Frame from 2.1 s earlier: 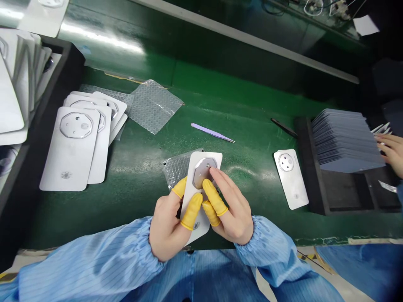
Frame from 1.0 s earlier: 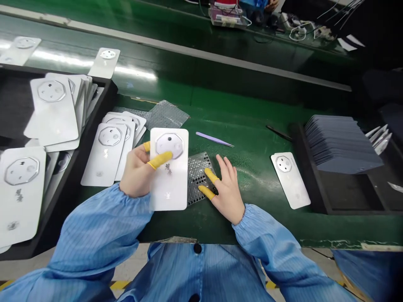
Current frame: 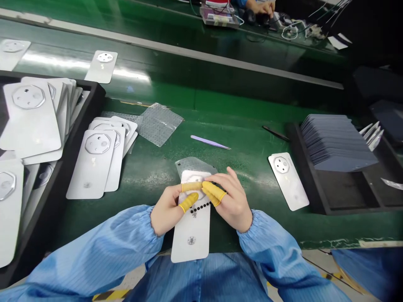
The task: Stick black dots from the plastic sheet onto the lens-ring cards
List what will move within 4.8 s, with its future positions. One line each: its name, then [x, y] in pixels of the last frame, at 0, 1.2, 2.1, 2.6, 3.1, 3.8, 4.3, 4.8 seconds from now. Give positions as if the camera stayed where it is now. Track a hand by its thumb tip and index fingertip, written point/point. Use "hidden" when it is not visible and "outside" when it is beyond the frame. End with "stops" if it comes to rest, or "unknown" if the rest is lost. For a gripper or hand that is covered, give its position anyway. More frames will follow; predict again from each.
clear plastic sheet with black dots: [196, 183] [199, 180] [197, 163] stops
white lens-ring card: [192, 216] hidden [197, 206] [195, 207] [200, 213] [193, 213] [226, 202] [289, 181]
right hand: [212, 191]/[202, 187] [207, 190]/[200, 187] [200, 205]/[194, 189] [198, 208]/[189, 185] [211, 193]/[218, 168] [202, 198]/[209, 176] [237, 178]/[239, 156] [246, 170]/[248, 153]

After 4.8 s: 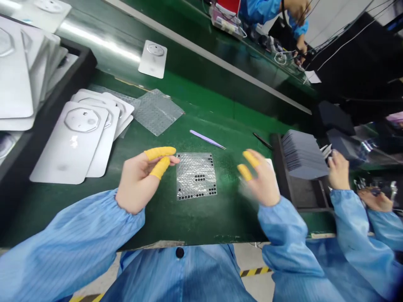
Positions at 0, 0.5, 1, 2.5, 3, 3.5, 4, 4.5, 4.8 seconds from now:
clear plastic sheet with black dots: [196, 175] [193, 166] [195, 175] [200, 198] [185, 176] stops
white lens-ring card: [153, 59] [153, 59] [153, 59] [193, 64] [230, 173] [219, 188] [213, 186] [210, 187] [209, 190]
left hand: [175, 159]/[175, 153] [191, 175]/[176, 154] [200, 182]/[178, 156] [197, 69]/[189, 65] [218, 192]/[210, 174] [212, 195]/[216, 182] [206, 198]/[214, 183] [204, 198]/[212, 192] [205, 195]/[210, 188]
right hand: [239, 169]/[242, 154] [209, 179]/[203, 172] [207, 187]/[198, 180] [211, 186]/[206, 182] [227, 180]/[229, 171] [220, 191]/[220, 177] [212, 198]/[213, 181] [211, 200]/[210, 181] [208, 198]/[206, 178]

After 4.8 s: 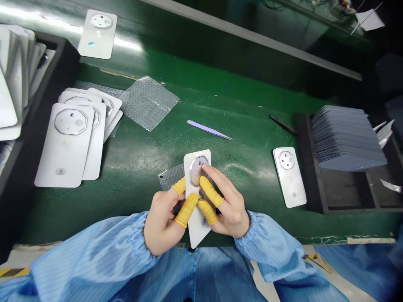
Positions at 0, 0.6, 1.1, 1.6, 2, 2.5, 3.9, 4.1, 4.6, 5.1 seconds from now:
clear plastic sheet with black dots: [172, 178] [172, 178] [172, 178] [172, 178] [172, 178] [212, 203] [195, 190] [211, 170] stops
white lens-ring card: [198, 198] [195, 214] [198, 206] [195, 203] [146, 178] [159, 210] [128, 182] [159, 209] [177, 204] [174, 203]
left hand: [201, 199]/[207, 190] [206, 191]/[199, 185] [204, 190]/[203, 186] [205, 192]/[203, 188] [163, 165]/[157, 162] [175, 172]/[178, 174] [149, 166]/[135, 124] [179, 190]/[173, 152] [187, 204]/[191, 197] [188, 198]/[189, 182]
right hand: [205, 202]/[200, 181] [211, 191]/[219, 175] [214, 191]/[222, 177] [212, 194]/[220, 180] [204, 189]/[213, 165] [215, 182]/[208, 163] [198, 175]/[191, 174] [203, 181]/[198, 172] [197, 198]/[187, 188] [186, 202]/[177, 175]

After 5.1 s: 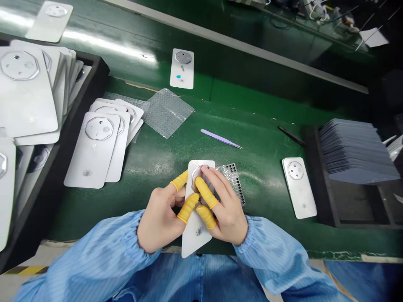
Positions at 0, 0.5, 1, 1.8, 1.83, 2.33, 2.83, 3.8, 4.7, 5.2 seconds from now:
white lens-ring card: [199, 208] [204, 211] [202, 208] [198, 206] [198, 206] [193, 204] [194, 202] [214, 285] [253, 213] [302, 189]
left hand: [205, 204]/[207, 188] [210, 197]/[210, 193] [213, 196]/[211, 192] [211, 199]/[210, 192] [211, 199]/[210, 192] [207, 192]/[207, 185] [206, 185]/[207, 181] [221, 218]/[213, 214] [221, 198]/[217, 177] [199, 173]/[198, 157]
right hand: [202, 208]/[196, 181] [216, 191]/[226, 166] [216, 193]/[227, 169] [213, 198]/[222, 178] [213, 197]/[223, 177] [211, 193]/[218, 172] [213, 190]/[220, 170] [237, 212]/[231, 179] [260, 192]/[265, 159] [259, 123]/[269, 107]

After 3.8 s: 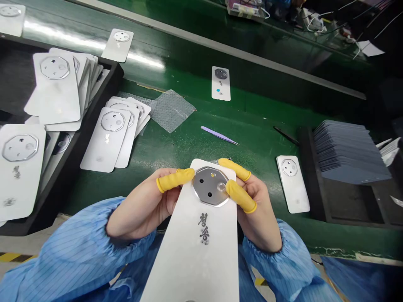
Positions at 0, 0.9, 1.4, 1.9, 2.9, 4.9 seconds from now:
white lens-ring card: [201, 235] [242, 198] [290, 182] stops
white lens-ring card: [221, 83] [221, 83] [221, 83] [233, 67] [192, 182] [201, 189]
left hand: [207, 176]/[204, 182] [214, 180]/[213, 165] [196, 160]/[197, 148] [191, 151]/[192, 140] [207, 181]/[207, 180] [205, 188]/[193, 151]
right hand: [225, 185]/[222, 162] [249, 178]/[256, 151] [255, 122]/[264, 108] [235, 74]/[239, 75] [227, 168]/[212, 165] [214, 182]/[205, 171]

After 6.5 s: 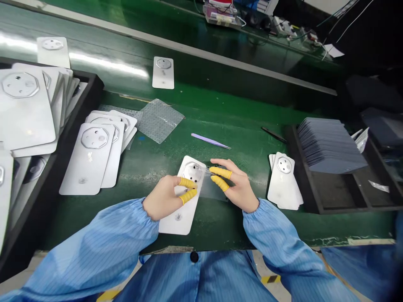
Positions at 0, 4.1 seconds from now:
white lens-ring card: [183, 196] [267, 186]
left hand: [197, 190]/[198, 188] [180, 178]/[182, 160]
right hand: [215, 177]/[210, 171] [266, 175]/[281, 152]

